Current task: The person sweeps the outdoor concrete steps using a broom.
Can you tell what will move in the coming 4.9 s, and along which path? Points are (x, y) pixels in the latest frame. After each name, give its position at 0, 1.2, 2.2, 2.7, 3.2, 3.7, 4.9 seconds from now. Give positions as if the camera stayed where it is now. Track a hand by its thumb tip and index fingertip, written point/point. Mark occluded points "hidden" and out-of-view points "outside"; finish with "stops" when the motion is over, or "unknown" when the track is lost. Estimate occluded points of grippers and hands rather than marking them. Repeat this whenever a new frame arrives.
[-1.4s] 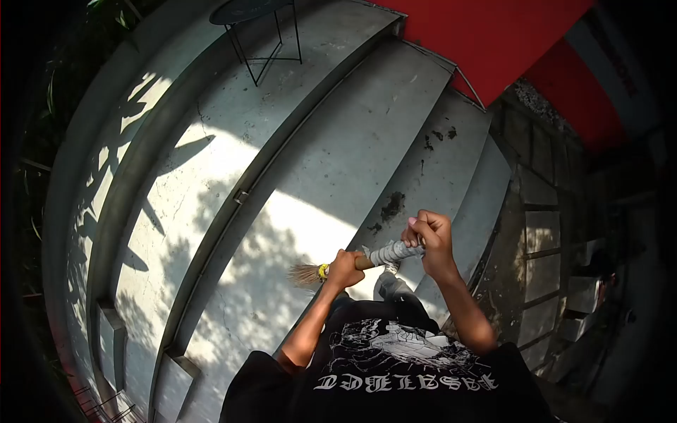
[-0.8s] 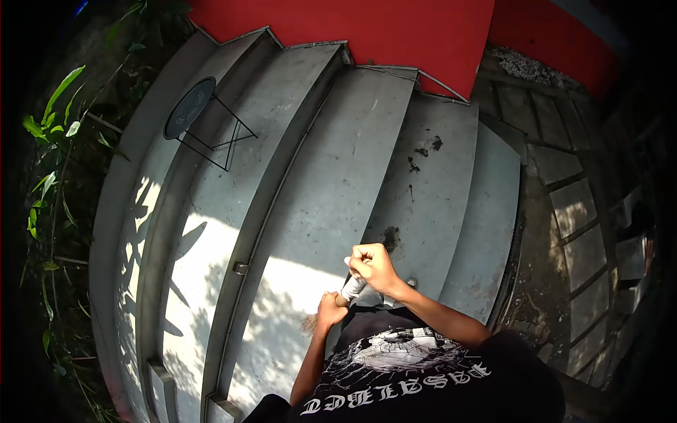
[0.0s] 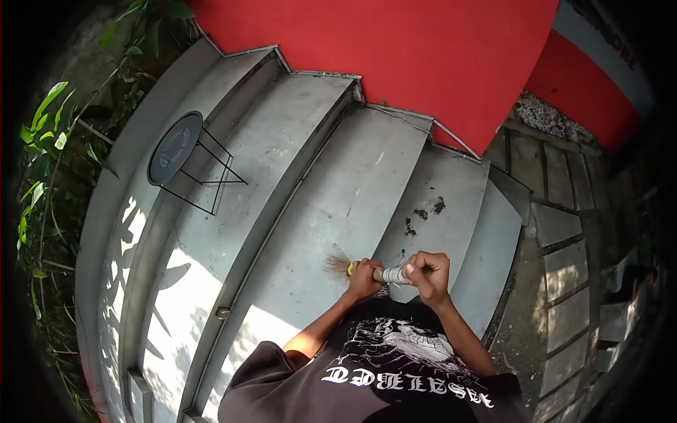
stick broom with white-wrapped handle: (376, 274) (408, 62) (390, 80) (407, 101) (392, 142) (416, 166) (399, 272)
left hand: (380, 280)/(381, 274) (413, 84)/(410, 78) (397, 96)/(394, 94) (419, 119)/(418, 115) (405, 157)/(404, 155) (431, 180)/(428, 180) (411, 271)/(406, 268)
right hand: (404, 265)/(419, 279) (419, 47)/(428, 46) (397, 65)/(405, 68) (444, 63)/(448, 73) (412, 99)/(424, 108) (442, 120)/(453, 130) (427, 254)/(444, 258)

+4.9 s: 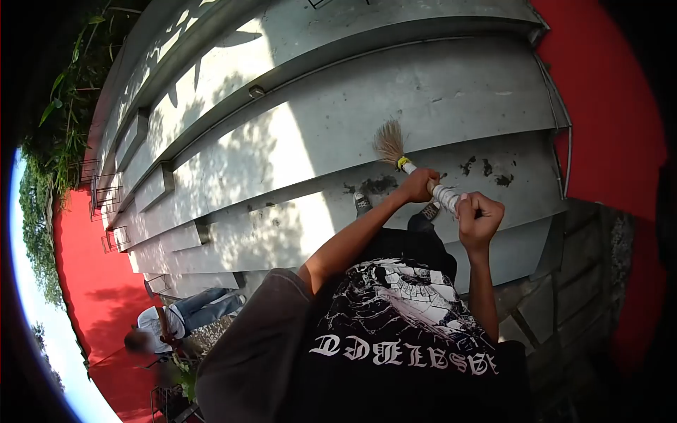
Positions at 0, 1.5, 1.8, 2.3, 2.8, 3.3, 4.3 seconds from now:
stick broom with white-wrapped handle: (425, 182) (184, 187) (150, 178) (161, 185) (139, 202) (139, 235) (125, 253)
left hand: (435, 194)/(433, 187) (214, 185)/(211, 182) (177, 174)/(174, 173) (179, 180)/(177, 179) (158, 199)/(157, 195) (154, 233)/(152, 229) (136, 247)/(134, 246)
right hand: (464, 195)/(473, 218) (156, 185)/(159, 186) (125, 185)/(128, 183) (148, 195)/(149, 196) (124, 218)/(125, 222) (128, 245)/(129, 248) (116, 263)/(117, 264)

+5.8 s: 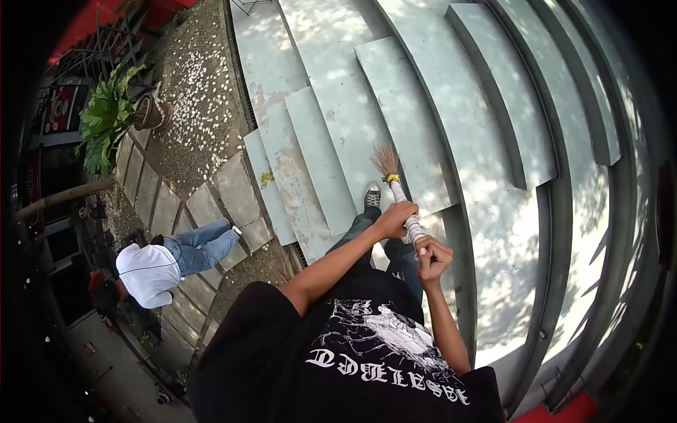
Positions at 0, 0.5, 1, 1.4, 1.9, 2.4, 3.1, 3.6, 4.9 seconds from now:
stick broom with white-wrapped handle: (406, 214) (346, 226) (342, 222) (310, 242) (256, 246) (233, 235) (199, 166) (197, 94) outside
left hand: (412, 226)/(415, 214) (359, 236)/(363, 228) (358, 226)/(359, 219) (329, 241)/(334, 236) (276, 244)/(274, 238) (253, 235)/(251, 231) (220, 168)/(217, 163) (218, 100)/(218, 97) outside
right hand: (422, 246)/(429, 258) (397, 228)/(390, 238) (336, 246)/(344, 256) (318, 271)/(326, 277) (250, 260)/(259, 266) (227, 252)/(229, 250) (193, 168)/(194, 164) (183, 86)/(187, 84) outside

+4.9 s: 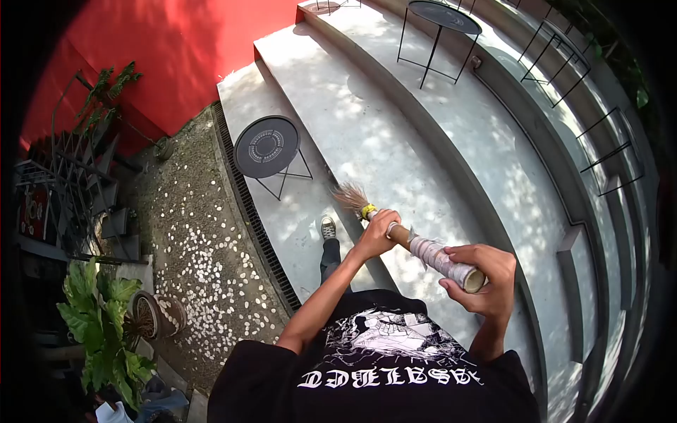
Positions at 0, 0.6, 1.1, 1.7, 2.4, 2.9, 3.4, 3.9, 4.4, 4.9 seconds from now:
stick broom with white-wrapped handle: (396, 232) (392, 86) (424, 72) (401, 177) (392, 295) (418, 397) (438, 413) (459, 404) outside outside
left hand: (398, 234)/(396, 224) (401, 123)/(407, 108) (430, 101)/(437, 95) (398, 207)/(408, 201) (381, 290)/(394, 292) (401, 383)/(410, 391) (412, 397)/(419, 403) (441, 384)/(451, 381) outside outside
right hand: (444, 274)/(452, 256) (383, 61)/(404, 61) (417, 47)/(436, 54) (392, 163)/(396, 167) (365, 331)/(365, 336) outside outside outside outside outside

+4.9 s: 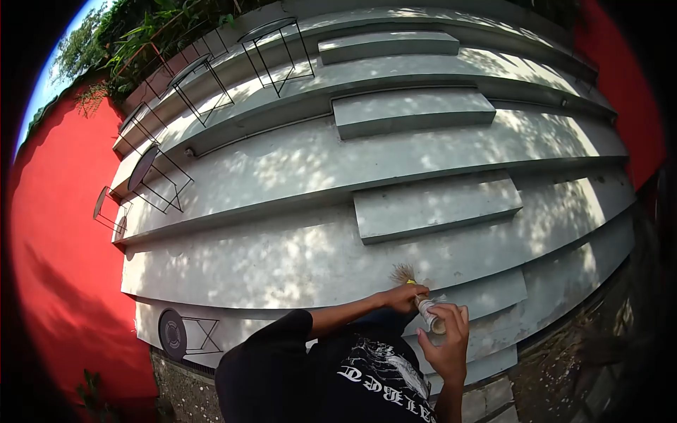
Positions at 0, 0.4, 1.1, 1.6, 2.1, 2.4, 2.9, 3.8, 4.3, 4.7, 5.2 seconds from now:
stick broom with white-wrapped handle: (420, 298) (458, 212) (489, 48) outside outside outside outside outside outside outside outside
left hand: (419, 310)/(425, 302) (463, 242)/(456, 236) (502, 93)/(495, 87) (442, 32)/(436, 33) outside outside outside outside outside (250, 1)/(248, 0) outside
right hand: (419, 329)/(431, 313) (479, 183)/(490, 154) (497, 14)/outside outside outside outside outside outside outside outside outside

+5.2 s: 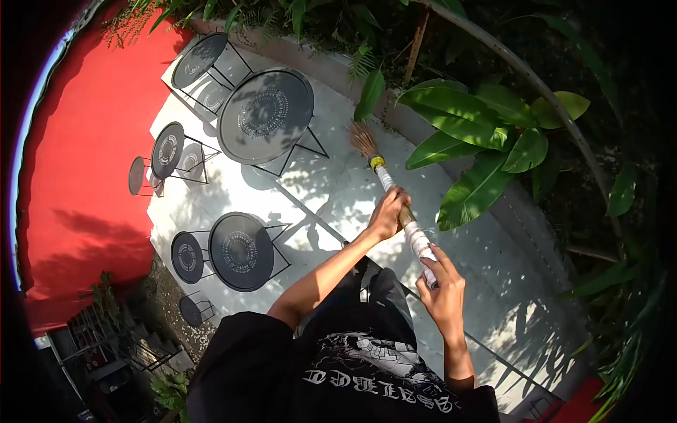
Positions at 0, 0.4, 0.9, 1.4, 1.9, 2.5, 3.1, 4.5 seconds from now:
stick broom with white-wrapped handle: (400, 206) (404, 195) (449, 278) (454, 320) (448, 313) (468, 402) (456, 404) (312, 273)
left hand: (407, 216)/(408, 202) (404, 213)/(409, 199) (440, 301)/(448, 293) (437, 331)/(452, 328) (427, 316)/(434, 312) (444, 399)/(450, 399) (428, 401)/(435, 404) (339, 283)/(356, 273)
right hand: (423, 277)/(425, 260) (415, 245)/(418, 230) (450, 356)/(458, 339) (453, 379)/(456, 366) (449, 366)/(445, 368) outside outside (268, 283)/(277, 292)

